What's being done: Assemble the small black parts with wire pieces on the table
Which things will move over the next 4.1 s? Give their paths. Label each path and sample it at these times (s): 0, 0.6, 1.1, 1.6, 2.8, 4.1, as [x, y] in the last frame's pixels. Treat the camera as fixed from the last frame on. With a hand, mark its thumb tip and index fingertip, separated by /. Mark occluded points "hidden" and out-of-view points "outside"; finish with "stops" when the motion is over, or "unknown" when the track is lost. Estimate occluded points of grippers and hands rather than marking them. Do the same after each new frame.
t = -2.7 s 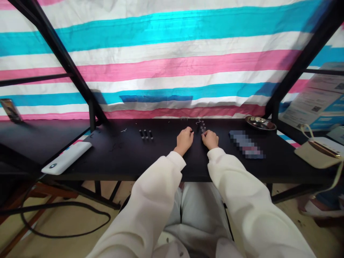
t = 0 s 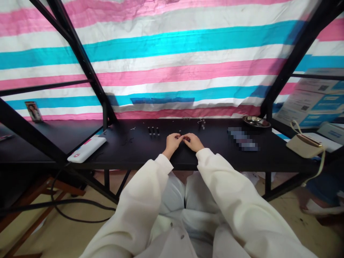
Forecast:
small black cylindrical part: [182, 137] [163, 131] stops
small black cylindrical part: [203, 127] [203, 127] [203, 127] [203, 127] [202, 128] [188, 133]
left hand: [183, 136]/[181, 137] [165, 134]/[163, 135] [164, 135]/[161, 136] [192, 141]/[189, 141] [189, 130]/[189, 128] [184, 135]/[185, 132]
right hand: [184, 140]/[183, 139] [184, 142]/[182, 140] [188, 140]/[186, 139] [203, 134]/[206, 134] [202, 131]/[202, 132] [195, 138]/[195, 138]

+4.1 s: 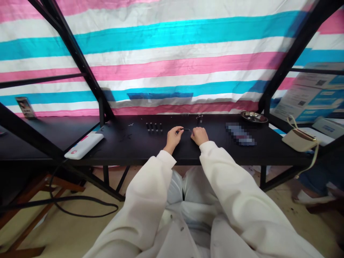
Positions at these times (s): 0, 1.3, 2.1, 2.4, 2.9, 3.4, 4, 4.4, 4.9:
small black cylindrical part: [186, 129] [186, 131] [186, 132] [183, 130] [169, 126] [165, 127] stops
left hand: [182, 131]/[183, 128] [185, 131]/[185, 129] [186, 131]/[184, 130] [187, 131]/[185, 132] [172, 128]/[171, 130] [167, 130]/[166, 131] [167, 129]/[166, 131] [167, 131]/[166, 132] [175, 132]/[173, 137]
right hand: [194, 133]/[193, 133] [188, 134]/[189, 135] [188, 134]/[188, 135] [187, 134]/[188, 136] [188, 135]/[186, 135] [188, 135]/[186, 135] [188, 135]/[186, 135] [189, 135]/[186, 135] [194, 135]/[192, 135]

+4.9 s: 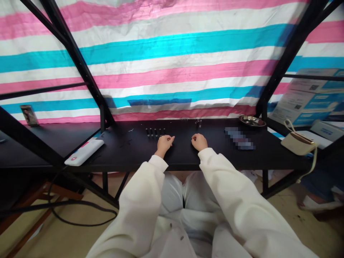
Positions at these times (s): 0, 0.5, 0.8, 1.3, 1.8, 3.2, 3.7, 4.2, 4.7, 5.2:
small black cylindrical part: [199, 125] [199, 125] [199, 125] [197, 124] [196, 124] [182, 136] stops
left hand: [174, 137]/[173, 142] [176, 139]/[174, 144] [177, 140]/[175, 145] [179, 140]/[177, 146] [179, 141]/[177, 147] [179, 137]/[180, 135] [181, 137]/[180, 136] [181, 138]/[181, 137] stops
right hand: [194, 139]/[192, 139] [200, 137]/[202, 136] [197, 130]/[203, 128] [195, 127]/[201, 127] [196, 128]/[198, 127] [186, 138]/[185, 135] [186, 138]/[185, 135] [188, 138]/[186, 135] [184, 140]/[182, 136] [183, 140]/[184, 133]

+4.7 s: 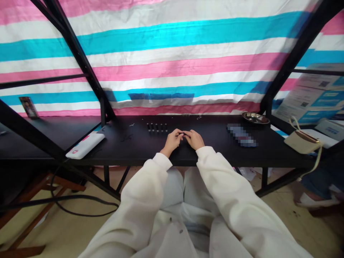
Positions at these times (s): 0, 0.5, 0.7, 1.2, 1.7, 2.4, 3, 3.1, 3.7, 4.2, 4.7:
small black cylindrical part: [183, 133] [184, 134] [185, 134] [184, 133] [187, 129] [171, 127] stops
left hand: [183, 135]/[183, 134] [182, 133]/[181, 135] [182, 134]/[182, 135] [181, 132]/[180, 132] [173, 128]/[174, 130] [157, 128]/[161, 131] [162, 128]/[167, 132] [163, 128]/[167, 132] [185, 138]/[185, 133] [186, 139]/[185, 133] unknown
right hand: [185, 136]/[183, 132] [184, 136]/[185, 129] [184, 136]/[185, 130] [184, 135]/[182, 132] [185, 132]/[185, 132] [170, 130]/[173, 132] unknown

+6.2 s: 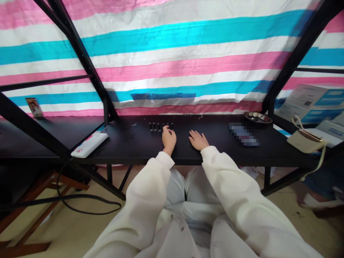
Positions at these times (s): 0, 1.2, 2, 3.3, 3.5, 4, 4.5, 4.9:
small black cylindrical part: [172, 127] [188, 134] [189, 133] [187, 134] stops
left hand: [171, 132]/[170, 126] [186, 135]/[186, 134] [186, 134]/[185, 136] [183, 130]/[184, 139] [183, 130]/[184, 139] [179, 129]/[180, 135] [188, 135]/[187, 136] [187, 134]/[185, 137]

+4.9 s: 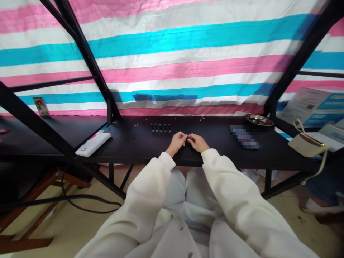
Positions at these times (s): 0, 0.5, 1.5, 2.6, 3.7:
small black cylindrical part: [169, 128] [169, 128] [169, 128] [169, 128] [187, 133]
small black cylindrical part: [188, 138] [197, 126] [202, 123] stops
left hand: [188, 136]/[185, 138] [187, 138]/[187, 139] [189, 142]/[190, 143] [170, 131]/[168, 124] [184, 133]/[184, 138]
right hand: [189, 140]/[187, 140] [196, 127]/[197, 128] [202, 125]/[202, 125] [188, 138]/[187, 138] [190, 130]/[192, 134]

